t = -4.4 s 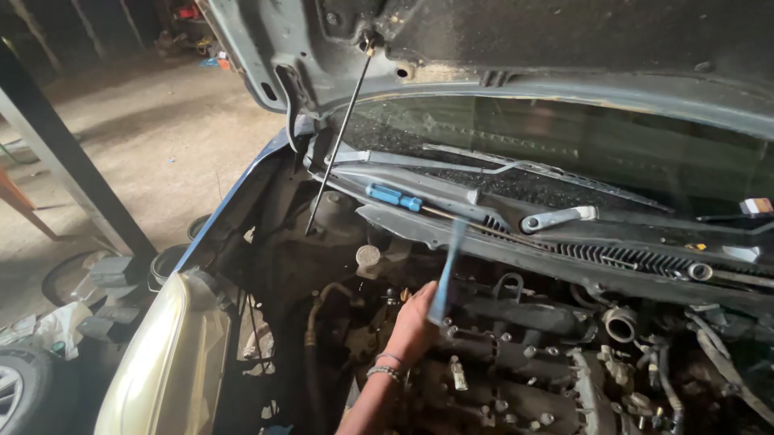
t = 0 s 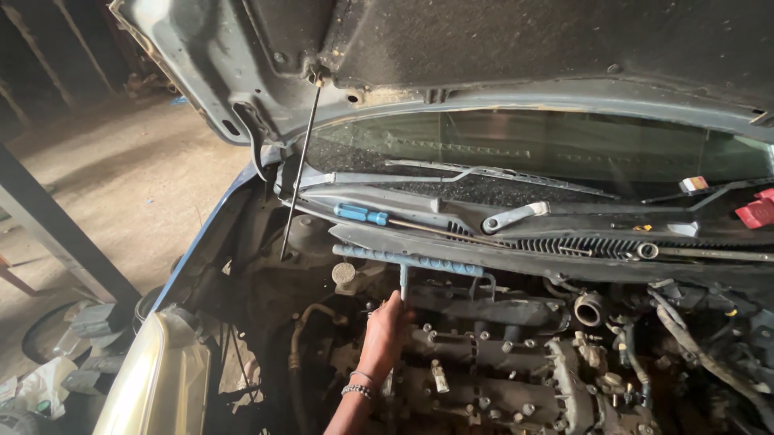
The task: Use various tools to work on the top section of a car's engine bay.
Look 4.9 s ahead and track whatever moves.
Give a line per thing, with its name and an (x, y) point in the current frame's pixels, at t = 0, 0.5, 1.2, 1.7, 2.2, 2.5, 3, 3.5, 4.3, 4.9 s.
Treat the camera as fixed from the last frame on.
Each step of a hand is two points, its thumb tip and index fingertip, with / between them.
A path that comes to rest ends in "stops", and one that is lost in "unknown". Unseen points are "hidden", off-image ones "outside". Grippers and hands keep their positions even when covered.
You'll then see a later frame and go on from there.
blue T-handle socket wrench: (405, 266) (423, 304) (412, 319) (404, 315) (412, 315) (410, 315) (409, 318) (419, 322) stops
left hand: (405, 316)/(401, 308) (413, 347)/(412, 339) (416, 367)/(418, 352) (404, 351)/(395, 343) (416, 319)/(403, 276) (421, 331)/(398, 294) (415, 332)/(408, 289) (414, 338)/(406, 331) (409, 335)/(410, 330) (418, 343)/(409, 335)

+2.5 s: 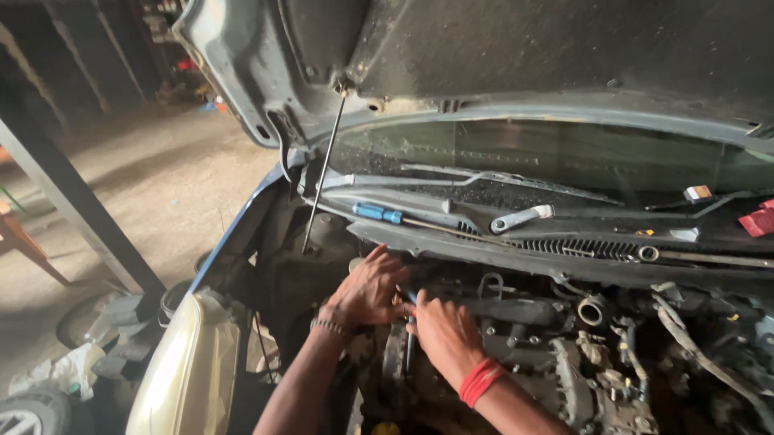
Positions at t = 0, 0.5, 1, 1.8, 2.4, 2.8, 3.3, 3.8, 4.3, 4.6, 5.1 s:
left hand: (419, 315)/(400, 283) (414, 317)/(410, 279) (413, 326)/(407, 319) (409, 323)/(410, 319) (417, 330)/(409, 323) (407, 342)/(413, 326) (409, 343)/(411, 330) (408, 345)/(411, 333) (406, 350)/(412, 332) (406, 350)/(407, 326) (407, 352)/(406, 328)
right hand: (409, 324)/(423, 297) (421, 317)/(427, 307) (440, 294)/(433, 286) (415, 362)/(410, 349) (411, 328)/(415, 307) (406, 317)/(408, 308) (399, 320)/(403, 311) (395, 319)/(399, 310) stops

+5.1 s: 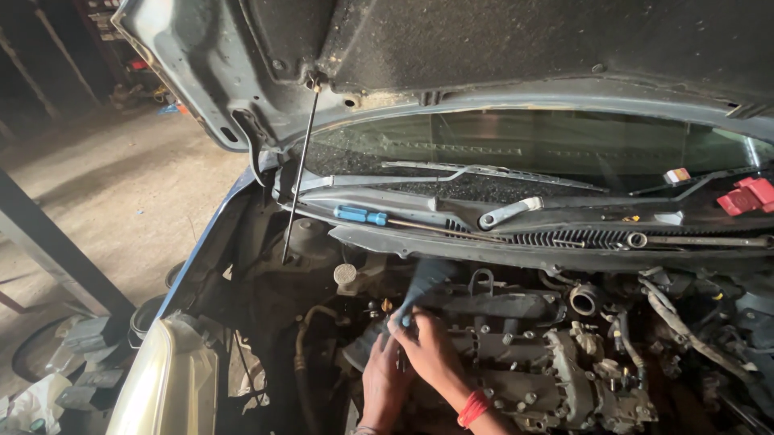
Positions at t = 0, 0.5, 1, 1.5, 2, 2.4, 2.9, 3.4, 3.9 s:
blue T-handle socket wrench: (405, 311) (415, 317) (406, 306) (404, 271) (420, 234) (418, 248) (412, 241) (416, 246) (423, 235)
left hand: (411, 359)/(407, 334) (417, 362)/(411, 343) (415, 361)/(412, 345) (415, 322)/(415, 309) (417, 281)/(421, 268) (417, 296)/(421, 283) (415, 295)/(416, 283) (416, 296)/(412, 288) (414, 229)/(400, 202)
right hand: (391, 324)/(397, 320) (392, 330)/(399, 328) (399, 323)/(399, 327) (434, 298)/(438, 283) (416, 238)/(425, 224) (415, 250)/(428, 246) (410, 246)/(422, 246) (412, 249)/(425, 246) (416, 242)/(433, 227)

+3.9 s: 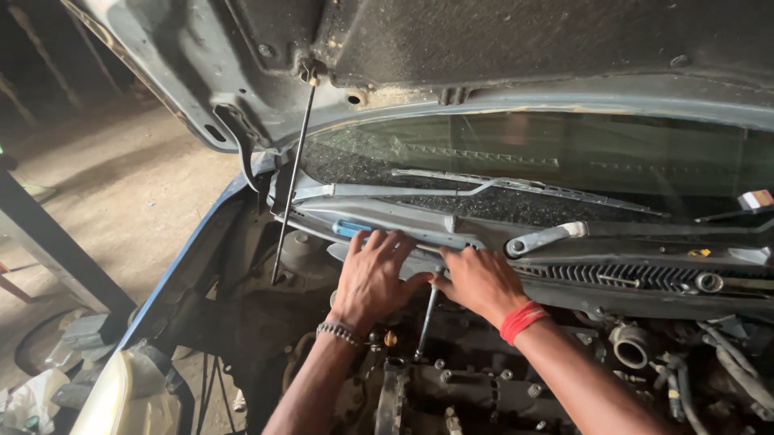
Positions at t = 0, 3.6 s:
left hand: (424, 268)/(407, 232) (417, 331)/(405, 297)
right hand: (425, 280)/(448, 261) (450, 248)/(426, 256)

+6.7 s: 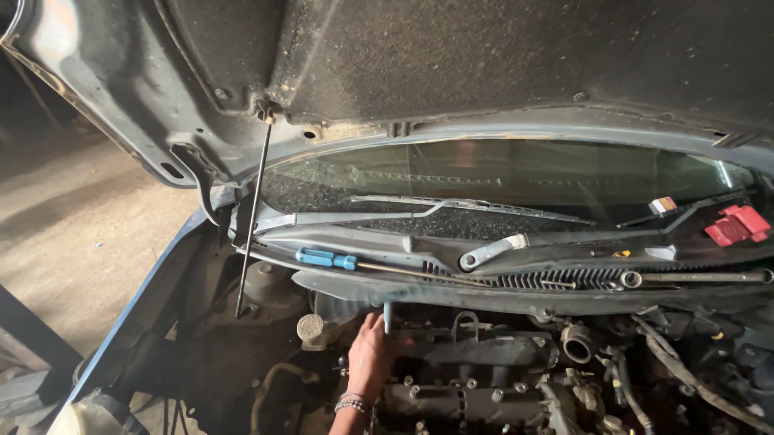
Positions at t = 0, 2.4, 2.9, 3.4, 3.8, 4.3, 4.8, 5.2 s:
blue T-handle socket wrench: (388, 302) (429, 307) (439, 304) (432, 306) (432, 310) (441, 319) (441, 313) (439, 308)
left hand: (403, 339)/(391, 327) (427, 352)/(431, 324) (442, 348)/(434, 338) (431, 360)/(425, 329) (426, 309)/(417, 288) (454, 327)/(415, 304) (448, 333)/(430, 280) (444, 330)/(433, 278)

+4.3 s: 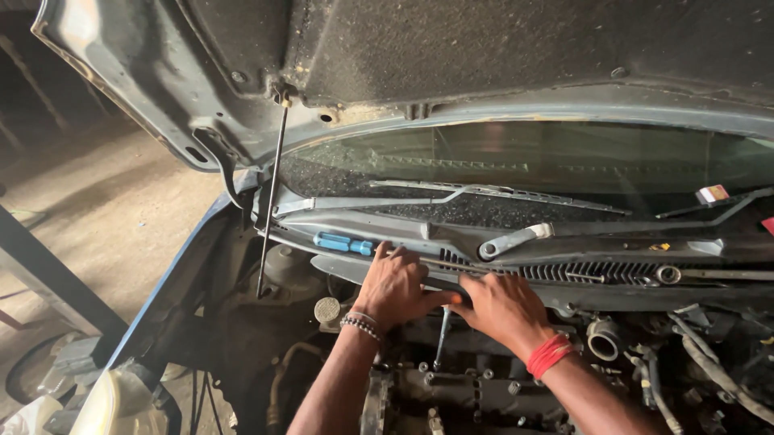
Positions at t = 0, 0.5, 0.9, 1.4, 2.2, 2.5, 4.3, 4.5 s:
blue T-handle socket wrench: (446, 294) (446, 288) (445, 283) (436, 282) (433, 278) (456, 291) (454, 284) (445, 293)
left hand: (458, 302)/(421, 278) (452, 308)/(437, 255) (448, 305)/(441, 254) (440, 299)/(428, 260) (435, 300)/(413, 304) (444, 300)/(435, 297) (451, 326)/(451, 307) (457, 321)/(438, 314)
right hand: (445, 304)/(469, 291) (435, 317)/(460, 296) (429, 321)/(455, 296) (453, 296)/(459, 291) (444, 281)/(430, 255) (455, 262)/(451, 236) unknown

